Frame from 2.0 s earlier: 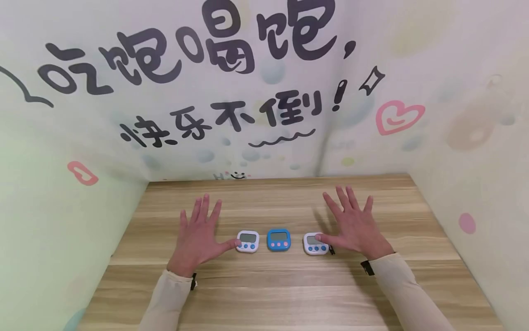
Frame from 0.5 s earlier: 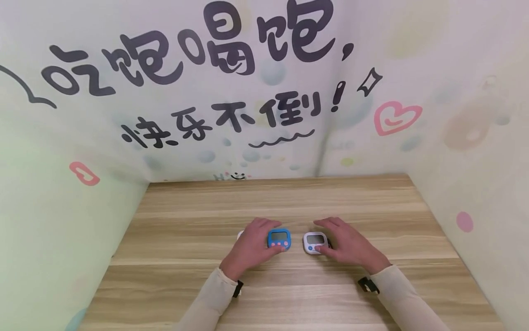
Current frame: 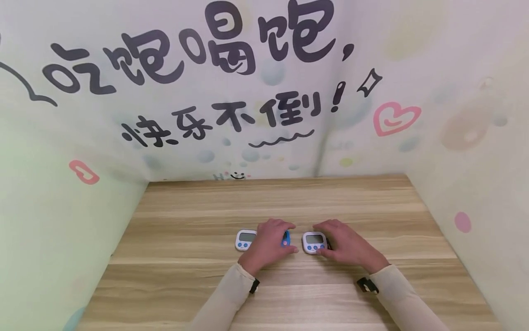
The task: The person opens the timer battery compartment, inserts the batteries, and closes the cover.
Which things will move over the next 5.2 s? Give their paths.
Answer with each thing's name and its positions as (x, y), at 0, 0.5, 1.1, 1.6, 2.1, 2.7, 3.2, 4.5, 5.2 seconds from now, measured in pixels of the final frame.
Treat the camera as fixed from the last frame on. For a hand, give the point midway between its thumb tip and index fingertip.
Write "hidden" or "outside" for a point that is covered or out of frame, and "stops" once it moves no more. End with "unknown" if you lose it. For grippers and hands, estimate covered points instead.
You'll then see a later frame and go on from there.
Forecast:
white timer with blue buttons: (314, 243) (314, 243) (314, 242) (312, 240) (300, 242) (285, 242) (280, 238) stops
left hand: (296, 238) (301, 241) (306, 244) (303, 239) (291, 241) (277, 241) (272, 237) (273, 235) (270, 229)
right hand: (314, 239) (315, 243) (314, 243) (312, 241) (300, 244) (285, 243) (282, 238) (284, 232) (283, 230)

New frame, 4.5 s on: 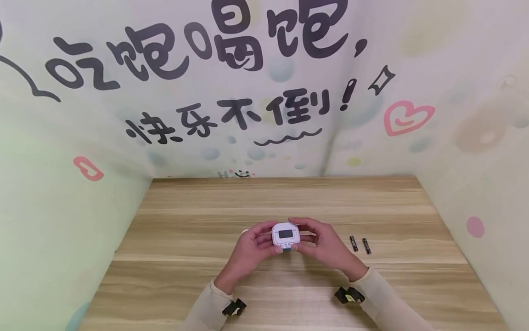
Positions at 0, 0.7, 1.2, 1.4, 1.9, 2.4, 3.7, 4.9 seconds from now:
white timer with blue buttons: (285, 235) (285, 235) (286, 239) (286, 240) (286, 240) (284, 238) (274, 236) (268, 236)
white battery cover: (285, 226) (292, 232) (295, 238) (294, 239) (294, 239) (295, 236) (318, 261) (321, 267)
left hand: (279, 236) (275, 230) (280, 234) (281, 235) (282, 235) (279, 233) (269, 232) (263, 232)
right hand: (289, 233) (289, 231) (286, 237) (286, 236) (287, 233) (289, 229) (314, 257) (330, 239)

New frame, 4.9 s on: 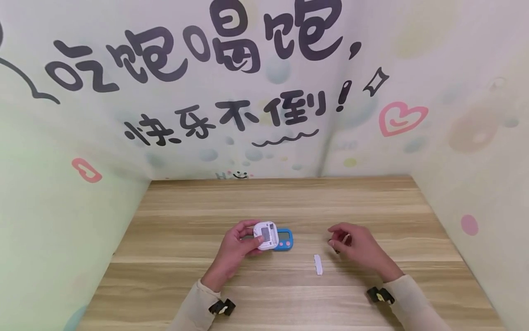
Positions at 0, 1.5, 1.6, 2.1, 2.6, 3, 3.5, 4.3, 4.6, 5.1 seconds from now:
white timer with blue buttons: (266, 235) (267, 237) (268, 237) (274, 240) (278, 242) (280, 243) (280, 245) stops
black AAA battery: hidden (325, 245) (324, 242) (314, 235) (300, 239) (293, 245) stops
left hand: (261, 231) (262, 233) (263, 233) (269, 236) (273, 237) (276, 238) (276, 240) (276, 240) (277, 240) (279, 243)
right hand: (328, 238) (323, 247) (322, 243) (313, 235) (296, 239) (291, 245) (287, 248) (285, 241) stops

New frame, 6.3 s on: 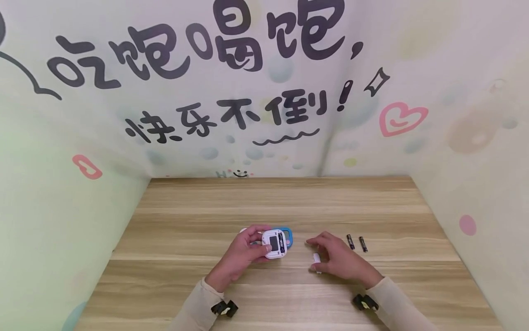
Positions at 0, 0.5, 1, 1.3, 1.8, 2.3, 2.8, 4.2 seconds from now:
white battery cover: (317, 261) (317, 262) (315, 258) (310, 246) (299, 240) (292, 244) (291, 246) (290, 234)
right hand: (307, 255) (313, 263) (311, 258) (306, 245) (295, 236) (288, 239) (287, 243) (289, 238)

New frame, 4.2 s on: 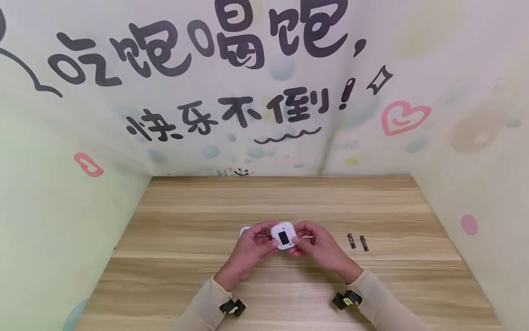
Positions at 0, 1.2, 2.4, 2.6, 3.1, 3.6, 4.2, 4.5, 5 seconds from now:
white timer with blue buttons: (283, 235) (298, 232) (310, 235) (306, 236) stops
left hand: (278, 233) (293, 234) (304, 236) (303, 232) (284, 231) (275, 237) stops
right hand: (290, 237) (299, 234) (310, 235) (307, 233) (288, 231) (285, 235) stops

